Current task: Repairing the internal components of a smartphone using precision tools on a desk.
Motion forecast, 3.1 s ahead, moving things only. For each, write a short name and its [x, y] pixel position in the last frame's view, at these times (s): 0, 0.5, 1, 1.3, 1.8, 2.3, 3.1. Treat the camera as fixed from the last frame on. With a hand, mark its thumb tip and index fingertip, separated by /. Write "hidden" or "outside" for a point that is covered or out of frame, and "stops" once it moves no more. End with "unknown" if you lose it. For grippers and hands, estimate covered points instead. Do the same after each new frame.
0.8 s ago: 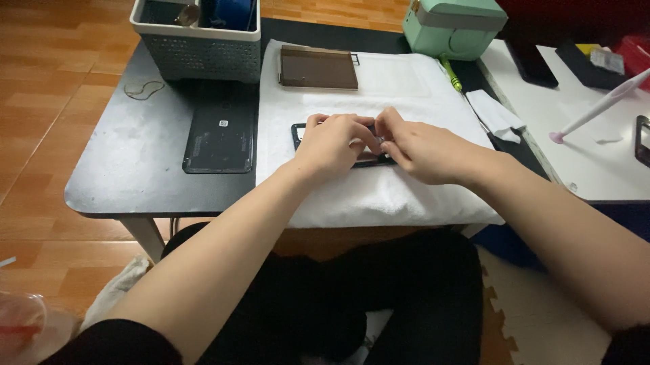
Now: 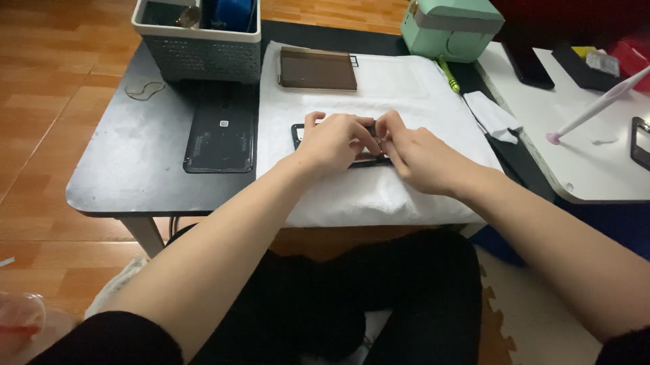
small clear plastic film: [380, 141] [380, 141] [380, 141] [379, 140] [379, 139] [383, 139] [387, 129]
left hand: [358, 148]/[376, 155] [358, 149]/[376, 156] [359, 147]/[376, 154] [358, 148]/[377, 153] [358, 149]/[378, 160] [361, 143]/[369, 137] [361, 137]/[367, 140]
right hand: [387, 144]/[382, 140] [386, 143]/[381, 140] [386, 146]/[378, 140] [388, 149]/[380, 142] [387, 144]/[376, 125] [390, 141]/[388, 146] [384, 133]/[405, 160]

